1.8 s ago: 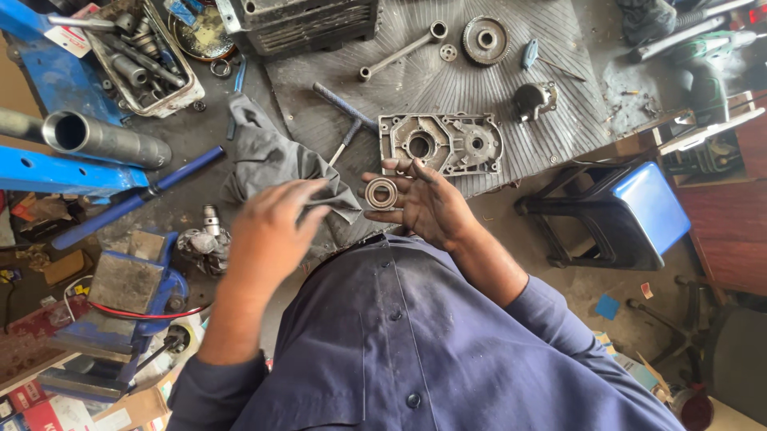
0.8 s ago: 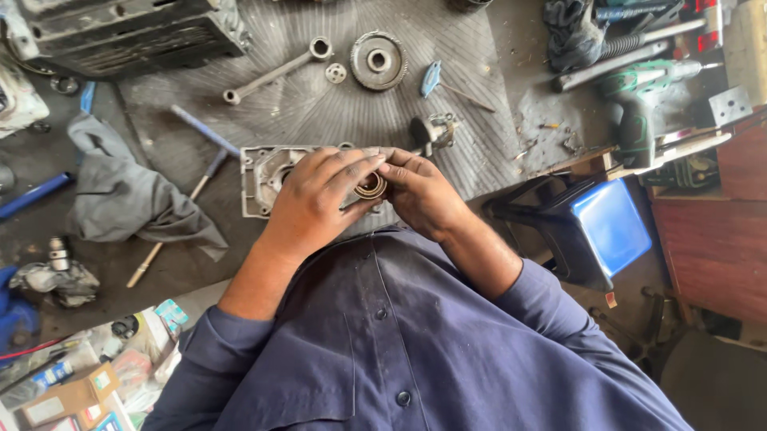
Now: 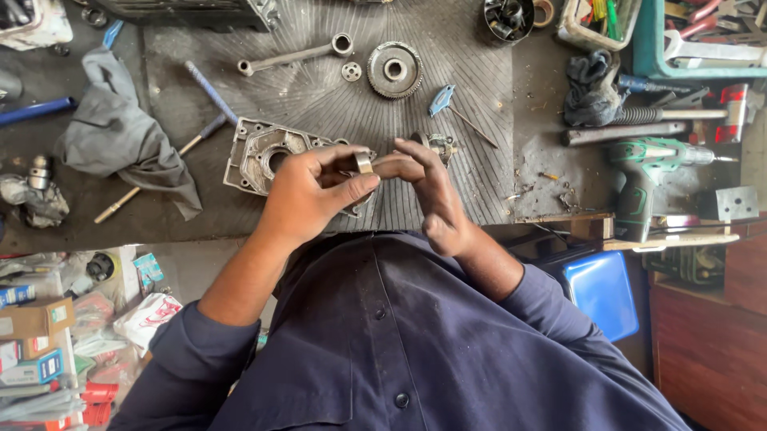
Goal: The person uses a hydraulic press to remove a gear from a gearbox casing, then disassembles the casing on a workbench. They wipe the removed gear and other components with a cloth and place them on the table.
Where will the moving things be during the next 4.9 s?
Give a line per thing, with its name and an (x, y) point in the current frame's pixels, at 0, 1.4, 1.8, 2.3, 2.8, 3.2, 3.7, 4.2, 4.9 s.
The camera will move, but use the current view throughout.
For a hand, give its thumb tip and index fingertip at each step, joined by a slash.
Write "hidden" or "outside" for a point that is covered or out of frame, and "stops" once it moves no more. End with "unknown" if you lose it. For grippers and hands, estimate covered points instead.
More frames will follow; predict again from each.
small steel ball bearing: (363, 164) (413, 164) (542, 71) (528, 5) hidden hidden hidden hidden hidden
short steel crankshaft: (425, 145) (425, 145) (425, 145) (425, 145) (425, 145) (425, 145) (422, 150) (427, 161) (419, 170)
metal bearing retainer ring: (445, 147) (445, 147) (445, 147) (445, 147) (445, 147) (448, 150) (440, 150) (444, 162) (439, 170)
left hand: (373, 182)/(371, 153) (371, 193)/(374, 159) (309, 184)/(311, 171) (315, 189)/(317, 176) (320, 199)/(323, 184) (400, 195)/(395, 140) (424, 176)/(420, 132) (423, 177)/(425, 144) (414, 185)/(416, 153)
right hand: (426, 226)/(398, 135) (418, 167)/(415, 153) (544, 64)/(559, 58) outside (481, 99)/(489, 95) (444, 178)/(446, 133) (436, 182)/(445, 138) (434, 183)/(428, 135) (421, 197)/(422, 146)

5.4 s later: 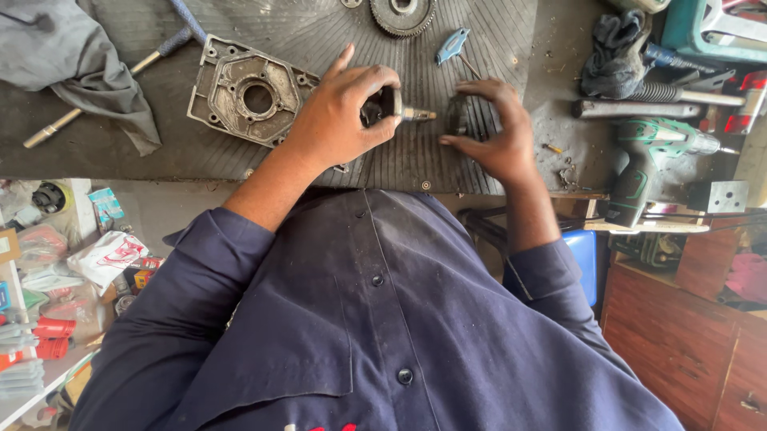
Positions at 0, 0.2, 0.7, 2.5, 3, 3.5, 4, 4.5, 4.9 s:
short steel crankshaft: (398, 110) (412, 100) (387, 131) stops
metal bearing retainer ring: (457, 117) (490, 113) (426, 119) hidden hidden (132, 204) stops
grey cloth: (69, 60) (69, 60) (69, 60) outside (250, 225) (413, 357) (385, 331) (348, 291) (338, 272)
left hand: (394, 122)/(393, 86) (406, 113)/(405, 78) (98, 51)/(65, 19) outside (57, 208)/(47, 191) (324, 348)/(323, 332) (311, 278)/(321, 269) (241, 266)/(251, 275) (230, 245)/(232, 244)
right hand: (441, 141)/(466, 87) (484, 150)/(513, 84) (431, 156)/(445, 88) (282, 144)/(308, 120) unknown

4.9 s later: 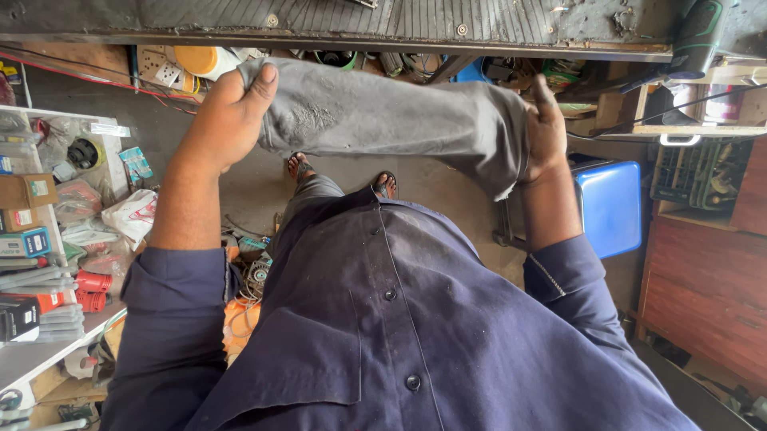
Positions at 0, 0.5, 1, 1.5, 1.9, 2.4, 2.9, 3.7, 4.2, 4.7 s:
grey cloth: (389, 120) (408, 129) (422, 116) (385, 123) (361, 123) (316, 129) (323, 104) (408, 33) (422, 49) (419, 59)
left hand: (274, 70)/(274, 87) (228, 118)/(266, 119) (215, 148)/(234, 110) (226, 2)/outside outside outside (268, 65)/(309, 31) (375, 24)/outside outside/(402, 18) (432, 0)/(399, 25)
right hand: (536, 86)/(492, 88) (559, 108)/(573, 115) (613, 121)/(610, 106) (341, 130)/(312, 77) (316, 126)/(309, 109) (284, 130)/(279, 102) (294, 96)/(298, 32) (446, 24)/(445, 13) (446, 39)/(438, 27) (428, 72)/(426, 50)

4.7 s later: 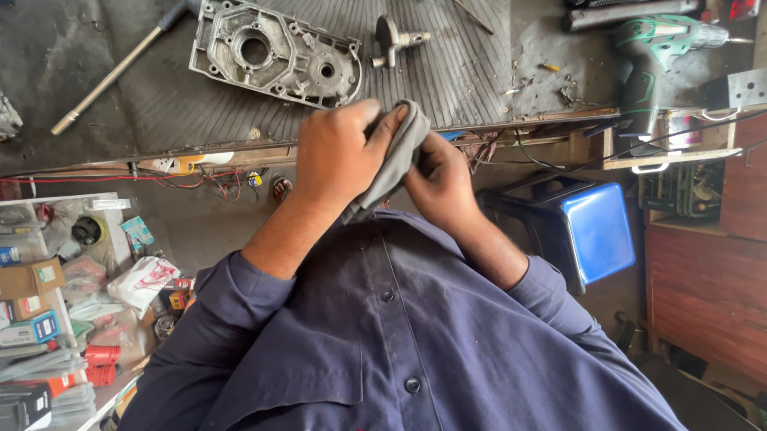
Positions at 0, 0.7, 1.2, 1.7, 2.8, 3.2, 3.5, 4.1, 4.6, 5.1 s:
metal bearing retainer ring: hidden hidden hidden hidden hidden hidden hidden outside outside (455, 19)
grey cloth: (393, 153) (387, 143) (399, 137) (395, 160) (276, 97) (275, 105) (281, 75) (327, 42) outside outside
left hand: (397, 112)/(372, 131) (372, 123)/(369, 137) (389, 144)/(379, 138) (379, 148)/(387, 124) (284, 91)/(280, 77) (253, 94)/(267, 75) (271, 76)/(267, 69) (312, 21)/(316, 16) outside (274, 4)/outside
right hand: (404, 158)/(399, 141) (399, 150)/(401, 128) (402, 153)/(409, 125) (416, 131)/(414, 122) (301, 115)/(305, 81) (335, 107)/(349, 94) (312, 102)/(340, 57) (390, 80)/(383, 50) (464, 28)/(476, 24) (469, 42)/(477, 38)

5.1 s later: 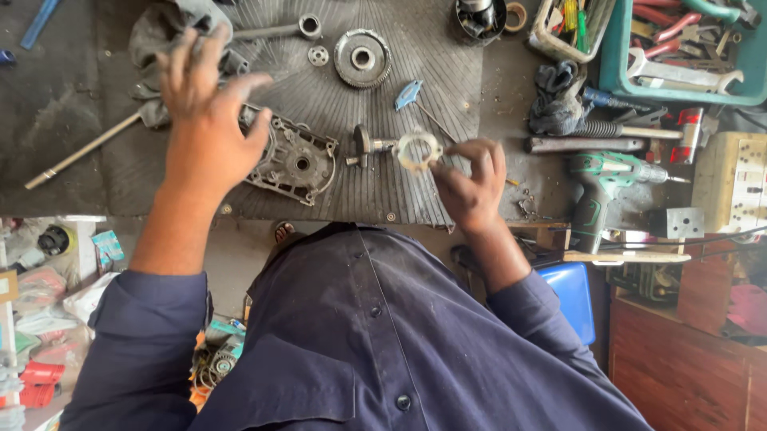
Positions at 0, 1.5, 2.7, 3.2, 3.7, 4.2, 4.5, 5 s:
metal bearing retainer ring: (418, 150) hidden hidden (442, 87) stops
grey cloth: (174, 42) (174, 42) outside (142, 179) (166, 191) (187, 174) (239, 188) (293, 201)
large steel gear: (362, 57) (362, 57) (283, 93) (133, 208) (224, 218) (236, 180) (292, 175) (344, 170)
left hand: (258, 112)/(257, 86) (246, 179)/(241, 134) outside (214, 208)/(227, 183) (221, 215)/(229, 190) (233, 222)/(221, 162) (291, 215)/(274, 167) (333, 225)/(322, 182)
right hand: (434, 162)/(438, 165) (391, 96)/(406, 55) (294, 139)/(362, 68) (172, 250)/(187, 185) (179, 269)/(204, 190) (366, 190)/(359, 179) (280, 213)/(283, 171) (368, 186)/(371, 158)

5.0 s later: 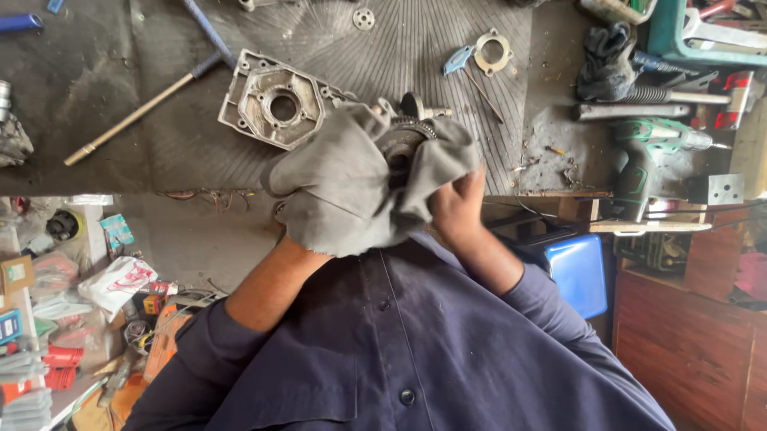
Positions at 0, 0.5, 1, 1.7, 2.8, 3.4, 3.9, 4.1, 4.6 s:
grey cloth: (354, 180) (355, 189) (367, 223) (359, 196) (345, 202) (337, 202) (356, 207) (341, 201) (376, 189)
large steel gear: (405, 146) (405, 171) (409, 187) (411, 187) (394, 177) (377, 180) (406, 185) (389, 177) (422, 149)
left hand: (395, 204)/(379, 159) (391, 198)/(373, 160) (401, 245)/(394, 207) (380, 214)/(374, 181) (373, 188)/(361, 163) (353, 176)/(342, 154) (372, 197)/(366, 174) (362, 184)/(353, 163) (389, 182)/(377, 160)
right hand: (421, 163)/(423, 134) (416, 211)/(413, 166) (430, 190)/(426, 182) (434, 195)/(428, 172) (406, 202)/(408, 180) (387, 215)/(394, 176) (439, 191)/(431, 179) (404, 208)/(409, 171) (421, 164)/(425, 147)

